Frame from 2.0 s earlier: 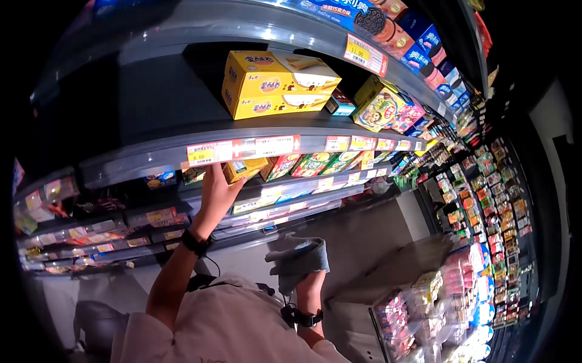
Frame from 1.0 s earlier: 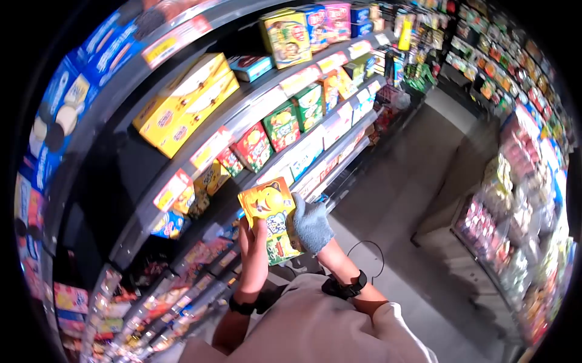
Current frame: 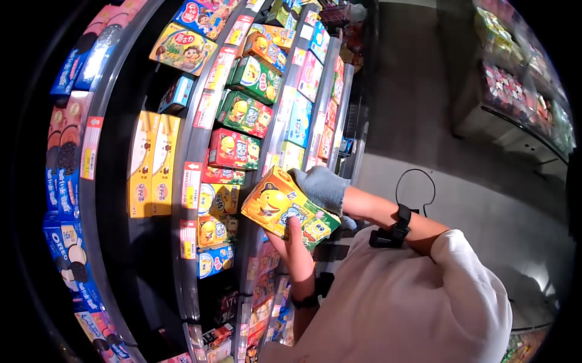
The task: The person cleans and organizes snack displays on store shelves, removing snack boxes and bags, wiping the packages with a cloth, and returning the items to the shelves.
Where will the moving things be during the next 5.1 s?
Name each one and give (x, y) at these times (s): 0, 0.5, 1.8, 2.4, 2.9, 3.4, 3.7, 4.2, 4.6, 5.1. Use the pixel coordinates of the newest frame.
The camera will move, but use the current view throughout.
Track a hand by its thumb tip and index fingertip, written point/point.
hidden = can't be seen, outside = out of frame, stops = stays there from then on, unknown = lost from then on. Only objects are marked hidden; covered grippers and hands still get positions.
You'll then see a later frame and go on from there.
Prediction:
blue-gray cleaning cloth: (321, 188) (320, 202) (274, 222) (282, 234) (283, 240) (302, 225) (316, 206) (299, 232) (284, 243) (250, 305)
yellow and green snack box: (289, 211) (279, 208) (311, 263) (228, 234) (232, 222) (263, 220) (230, 199) (237, 198) (242, 202) (242, 202)
left hand: (291, 218)/(265, 209) (288, 223)/(250, 219) (280, 245)/(282, 221) (237, 255)/(231, 228) (248, 247)/(246, 222) (259, 231)/(262, 218) (233, 212)/(219, 210) (231, 216)/(218, 218) (267, 266)/(254, 259) (259, 316)/(253, 312)
right hand: (287, 180)/(299, 184) (292, 202)/(291, 195) (294, 253)/(268, 236) (269, 248)/(257, 225) (291, 251)/(265, 227) (297, 222)/(294, 216) (305, 203)/(301, 199) (294, 233)/(291, 231) (287, 248)/(282, 246) (252, 305)/(250, 303)

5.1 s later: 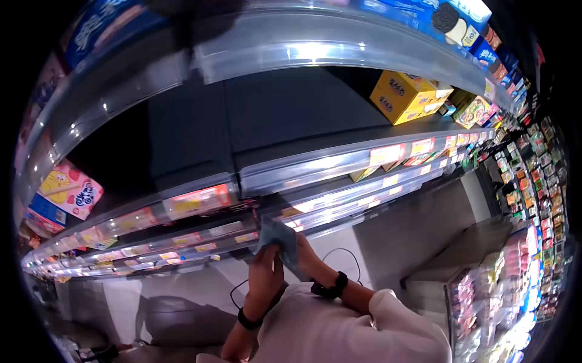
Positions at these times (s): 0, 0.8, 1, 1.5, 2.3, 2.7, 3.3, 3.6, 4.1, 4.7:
blue-gray cleaning cloth: (278, 240) (169, 251) (164, 252) (113, 260) (61, 268) (43, 261) (38, 266) hidden (40, 282) (40, 284)
left hand: (277, 258)/(280, 249) (162, 284)/(164, 280) (137, 277)/(138, 274) (115, 276)/(115, 276) (43, 287)/(43, 286) unknown
right hand: (279, 241)/(272, 236) (169, 240)/(173, 247) (165, 241)/(165, 241) (112, 254)/(112, 253) (64, 274)/(62, 263) (41, 263)/(41, 254) (36, 267)/(36, 258) unknown

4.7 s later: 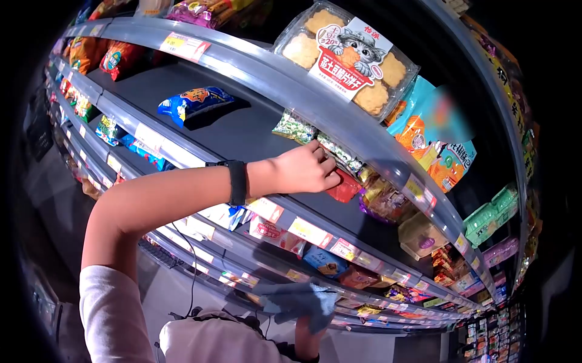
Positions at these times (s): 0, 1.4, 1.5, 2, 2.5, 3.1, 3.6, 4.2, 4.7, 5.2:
blue-gray cleaning cloth: (298, 302) (298, 285) (297, 286) (327, 313) (291, 299) (302, 288) (313, 287) (269, 280) (281, 269) (272, 278)
red and clear biscuit pack: (343, 185) (265, 144) (272, 157) (284, 265) (250, 265) (256, 278) (240, 272) (226, 245) (216, 274) (231, 284)
left hand: (317, 175)/(325, 171) (234, 126)/(235, 114) (246, 132)/(245, 124) (267, 199)/(265, 200) (217, 234)/(219, 234) (217, 265)/(224, 252) (200, 258)/(217, 257) (201, 273)/(202, 258) (220, 278)/(218, 266) (221, 275)/(226, 277)
right hand: (325, 307)/(320, 293) (305, 287)/(315, 272) (304, 286)/(312, 272) (304, 288)/(312, 273) (285, 289)/(286, 272) (303, 278)/(299, 260) (308, 286)/(311, 266) (238, 300)/(248, 280) (254, 285)/(267, 256) (259, 281)/(269, 259)

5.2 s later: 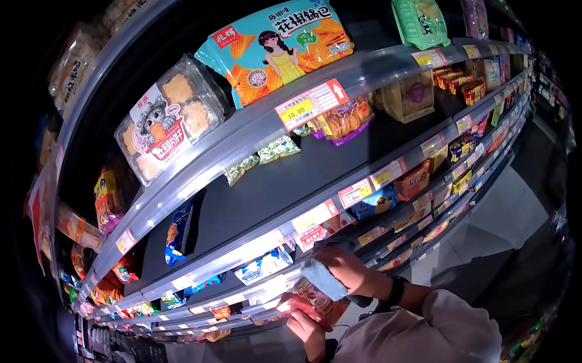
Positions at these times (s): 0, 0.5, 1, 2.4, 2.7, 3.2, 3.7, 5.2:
blue-gray cleaning cloth: (327, 275) (314, 288) (342, 268) (312, 274) (289, 297) (248, 343) (203, 354) (130, 341)
red and clear biscuit pack: (315, 302) (270, 298) (283, 294) (253, 199) (253, 199) (253, 199) (253, 199) hidden
left hand: (290, 309)/(304, 303) (279, 306)/(283, 297) (243, 328)/(253, 313) (317, 309)/(299, 299) (304, 312)/(291, 305) (253, 352)/(252, 355) (202, 351)/(204, 355) (123, 345)/(123, 344)
right hand: (321, 285)/(309, 266) (312, 322)/(297, 313) (342, 266)/(321, 257) (317, 263)/(302, 265) (298, 286)/(289, 292) (262, 350)/(265, 348) (212, 356)/(215, 358) (127, 342)/(126, 337)

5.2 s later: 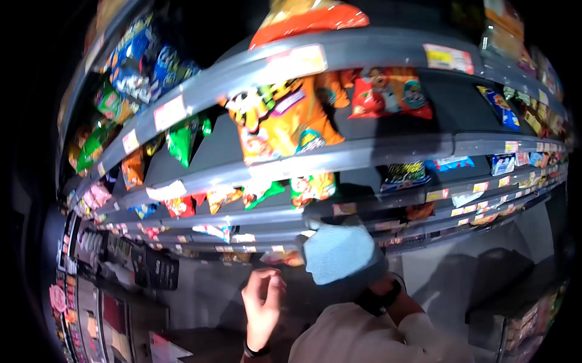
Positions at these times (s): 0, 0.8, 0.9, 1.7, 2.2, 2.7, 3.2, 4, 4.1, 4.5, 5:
blue-gray cleaning cloth: (341, 256) (440, 243) (454, 240) (459, 236) (453, 241) (446, 242) (431, 245) (397, 252) (381, 245) (390, 240) (394, 256)
green snack bag: hidden (307, 189) (307, 189) (284, 186) (266, 194) (265, 191) (259, 196) (372, 268) (373, 262) (387, 260) (404, 235)
left hand: (277, 277)/(278, 273) (410, 194)/(407, 187) (377, 200)/(373, 193) (283, 192)/(255, 191) (263, 170)/(247, 168) (252, 165)/(243, 165) (234, 170)/(237, 173) (341, 281)/(334, 267) (340, 271)/(336, 261) (362, 274)/(345, 263) (387, 267)/(339, 251)
right hand: (316, 264)/(312, 249) (424, 243)/(426, 233) (439, 239)/(441, 231) (447, 231)/(449, 228) (443, 233)/(444, 232) (437, 236)/(438, 236) (418, 235)/(419, 233) (395, 229)/(392, 224) (378, 257)/(367, 251) (380, 255)/(376, 239) (388, 244)/(373, 230)

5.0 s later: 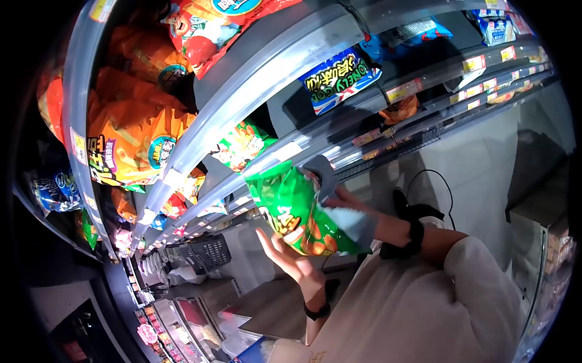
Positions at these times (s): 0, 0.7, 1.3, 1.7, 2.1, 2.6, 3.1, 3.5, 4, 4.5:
blue-gray cleaning cloth: (341, 209) (342, 208) (349, 185) (309, 197) (308, 190) (298, 188) (273, 197) (288, 207) (272, 234) (227, 258)
green snack bag: (298, 213) (320, 231) (309, 227) (282, 222) (281, 221) (266, 229) (251, 235) (201, 215) (167, 212) (167, 221)
left hand: (296, 251)/(255, 232) (305, 249)/(317, 229) (315, 251)/(318, 238) (311, 234)/(317, 222) (318, 230)/(312, 226) (311, 232)/(300, 227) (296, 233)/(284, 234) (216, 216)/(217, 213) (192, 203)/(181, 203) (223, 274)/(214, 271)
right hand: (320, 201)/(307, 181) (323, 206)/(310, 197) (345, 183)/(333, 173) (321, 219)/(304, 208) (319, 207)/(302, 187) (312, 203)/(293, 186) (288, 218)/(272, 203) (313, 220)/(297, 205) (281, 240)/(277, 233) (238, 240)/(238, 242)

